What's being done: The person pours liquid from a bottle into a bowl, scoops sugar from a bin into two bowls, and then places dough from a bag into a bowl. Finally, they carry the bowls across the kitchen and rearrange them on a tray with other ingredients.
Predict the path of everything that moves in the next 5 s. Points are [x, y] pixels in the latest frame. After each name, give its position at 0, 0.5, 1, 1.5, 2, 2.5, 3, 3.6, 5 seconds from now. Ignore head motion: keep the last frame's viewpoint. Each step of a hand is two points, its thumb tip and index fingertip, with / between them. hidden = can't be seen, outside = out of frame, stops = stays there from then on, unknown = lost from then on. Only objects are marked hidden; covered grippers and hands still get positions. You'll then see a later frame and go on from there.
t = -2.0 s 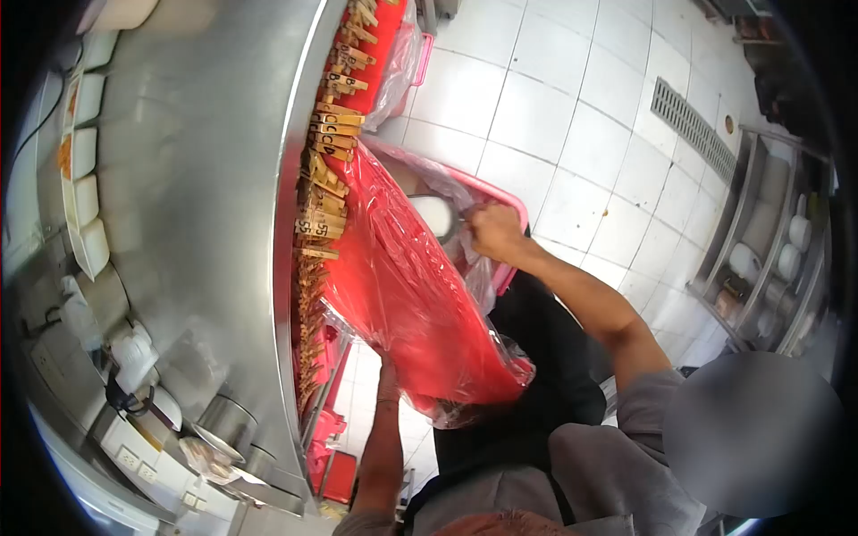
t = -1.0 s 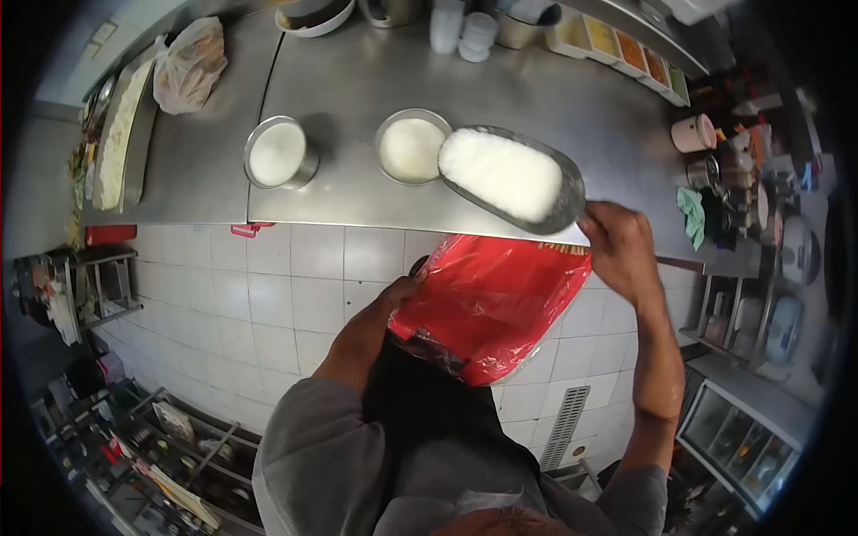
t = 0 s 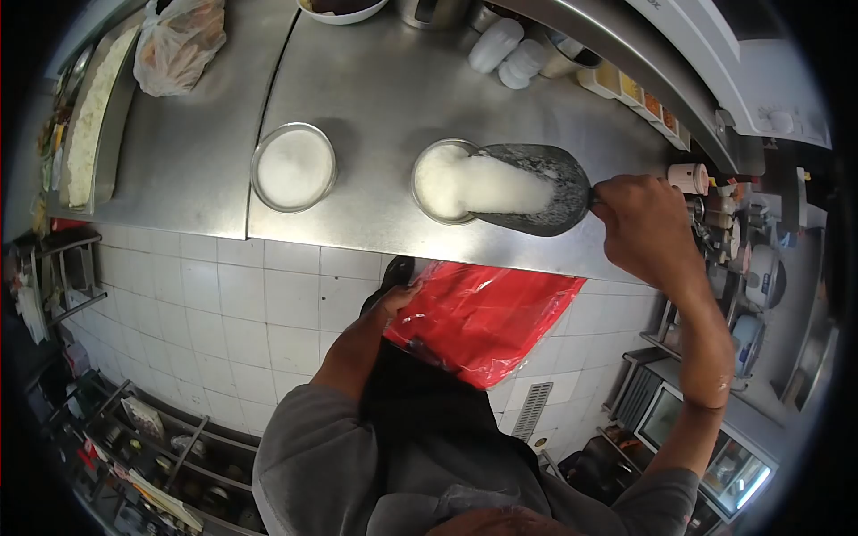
gray metal scoop: [523, 188] [534, 192] [540, 206] [589, 340] [526, 328] hidden hidden hidden hidden
red plastic-wrapped bin lid: [483, 316] [482, 317] [481, 315] [482, 324] [481, 299] [489, 295] [522, 291] [513, 270] [490, 260]
pink sugar bin with plastic liner: [484, 319] [484, 319] [484, 319] [484, 319] [484, 319] [484, 319] [476, 338] [484, 292] [490, 271]
left hand: [422, 280]/[424, 287] [422, 280]/[424, 286] [422, 281]/[423, 288] [426, 286]/[426, 296] [431, 279]/[421, 283] [430, 298]/[431, 303] [462, 300]/[463, 305] [456, 236]/[465, 248] [280, 257]/[270, 251]
right hand: [609, 210]/[606, 211] [617, 218]/[616, 215] [615, 239]/[616, 236] [593, 384]/[588, 387] [522, 357]/[522, 356] [538, 343]/[531, 335] [527, 328]/[526, 324] [527, 273]/[533, 273] [485, 195]/[487, 158]

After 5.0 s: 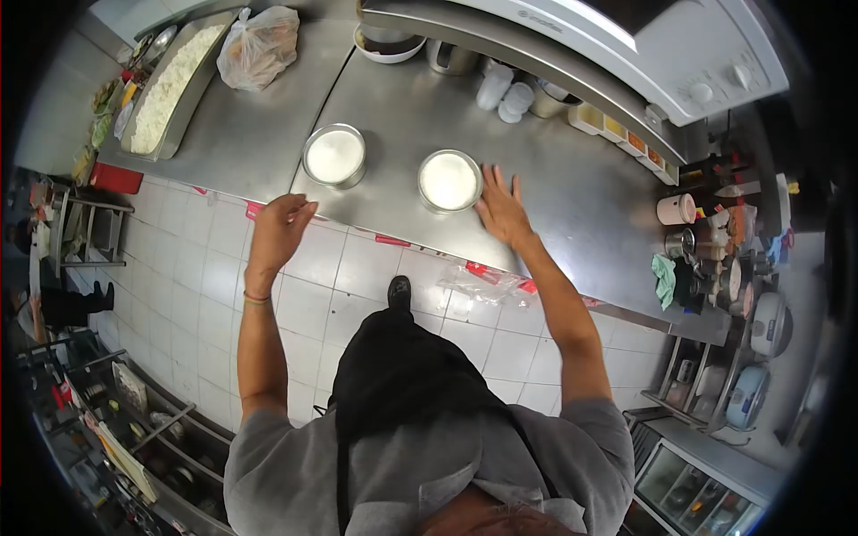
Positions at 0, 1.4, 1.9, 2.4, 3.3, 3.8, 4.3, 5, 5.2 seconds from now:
steel bowl of white granules: [335, 155] [351, 397] [403, 510] outside outside outside outside outside outside
steel bowl of off-white sugar: [449, 181] [439, 193] [360, 316] [315, 458] outside outside outside outside outside
left hand: [314, 202]/[306, 201] [374, 414]/[327, 394] [413, 511]/[388, 521] outside outside outside outside outside outside
right hand: [477, 201]/[482, 173] [456, 209]/[410, 161] [379, 332]/[327, 312] [322, 462]/[291, 464] outside outside outside outside outside

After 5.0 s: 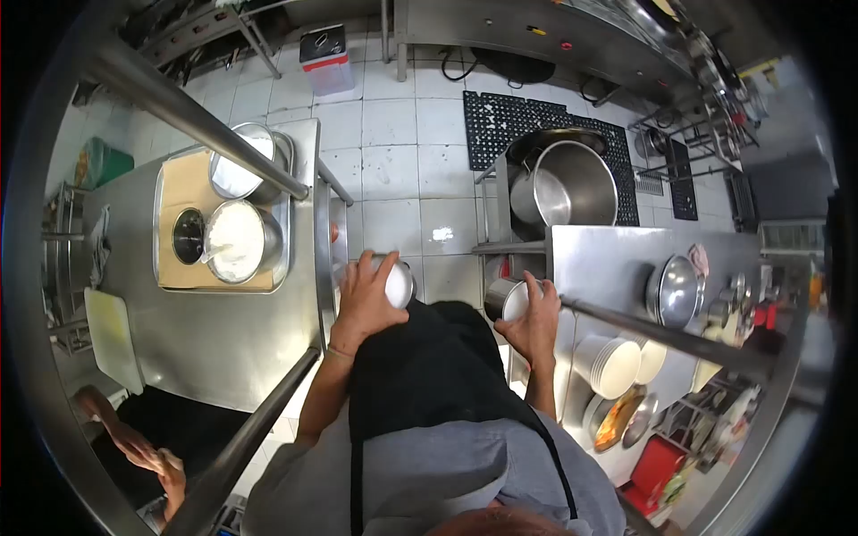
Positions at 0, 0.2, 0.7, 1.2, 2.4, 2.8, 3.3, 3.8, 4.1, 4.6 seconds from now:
steel bowl of white granules: [394, 283] [398, 233] [388, 157] [419, 70] [601, 27] [642, 37] [691, 66] [725, 94] [742, 106] [760, 157]
steel bowl of off-white sugar: [508, 300] [522, 263] [568, 156] [578, 119] [641, 86] [664, 101] [682, 130] [702, 151] [705, 156] [715, 159]
left hand: [400, 311]/[397, 254] [404, 250]/[400, 192] [410, 159]/[398, 108] [431, 58]/[438, 31] [615, 18]/[630, 17] [650, 25]/[665, 27] [698, 57]/[715, 63] [732, 87]/[746, 96] [746, 99]/[761, 109] [761, 151]/[768, 157]
right hand: [504, 322]/[529, 272] [519, 288]/[545, 234] [566, 169]/[590, 139] [574, 124]/[598, 113] [638, 79]/[657, 92] [662, 94]/[680, 109] [682, 123]/[696, 139] [704, 144]/[715, 161] [708, 149]/[716, 169] [717, 151]/[727, 170]

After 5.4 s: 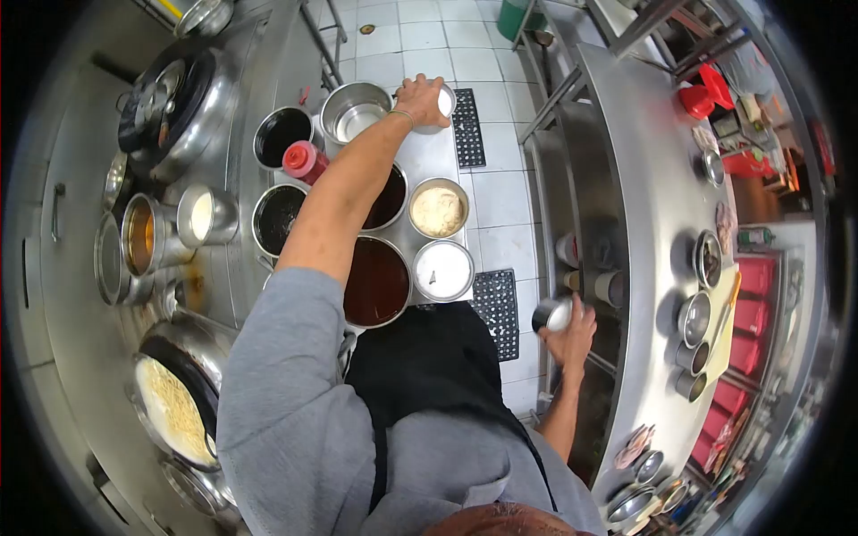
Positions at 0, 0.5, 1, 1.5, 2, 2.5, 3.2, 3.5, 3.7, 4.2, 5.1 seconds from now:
steel bowl of off-white sugar: [552, 316] [446, 146] [427, 148] stops
left hand: [442, 123]/[439, 83] [445, 92]/[427, 43] [319, 123]/[297, 76] [248, 280]/[224, 255] [236, 306]/[216, 284] [241, 333]/[222, 316] [235, 323]/[219, 303] [245, 311]/[229, 287] [240, 313]/[225, 288] [236, 295]/[245, 309] [499, 415]/[513, 411]
right hand: [546, 332]/[578, 293] [447, 166]/[461, 114] [420, 147]/[446, 114] [465, 201]/[462, 197] [459, 148]/[457, 148] [450, 101]/[449, 102] [459, 142]/[458, 138] [464, 143]/[463, 142] [484, 191]/[481, 202] [504, 396]/[509, 400] [484, 429]/[491, 421]

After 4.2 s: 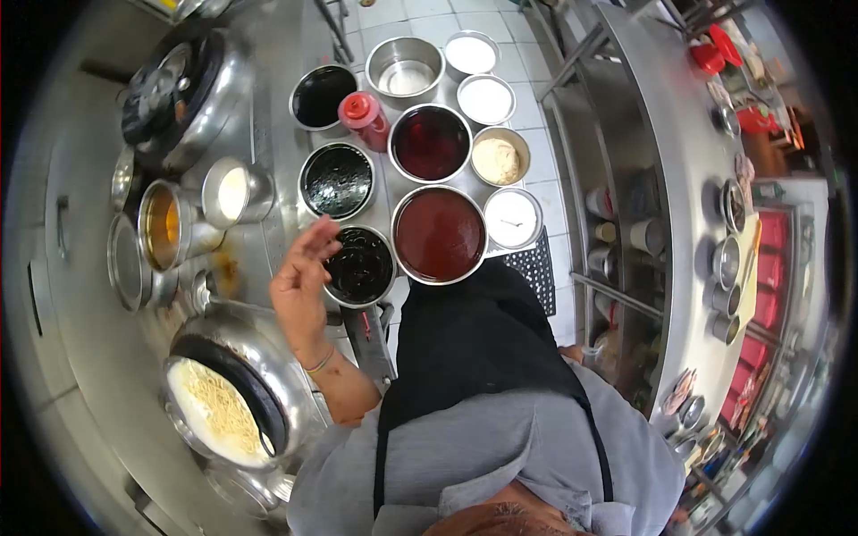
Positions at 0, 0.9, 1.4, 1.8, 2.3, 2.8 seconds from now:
left hand: [317, 256]/[325, 274] [573, 362]/[585, 356] [581, 425]/[579, 434] [599, 493]/[605, 484] [572, 472]/[583, 470] [561, 443]/[582, 433]
right hand: [559, 348]/[564, 353] [551, 381]/[555, 374] [556, 444]/[575, 429] [574, 458]/[577, 443] [577, 476]/[587, 457] [547, 506]/[549, 498]

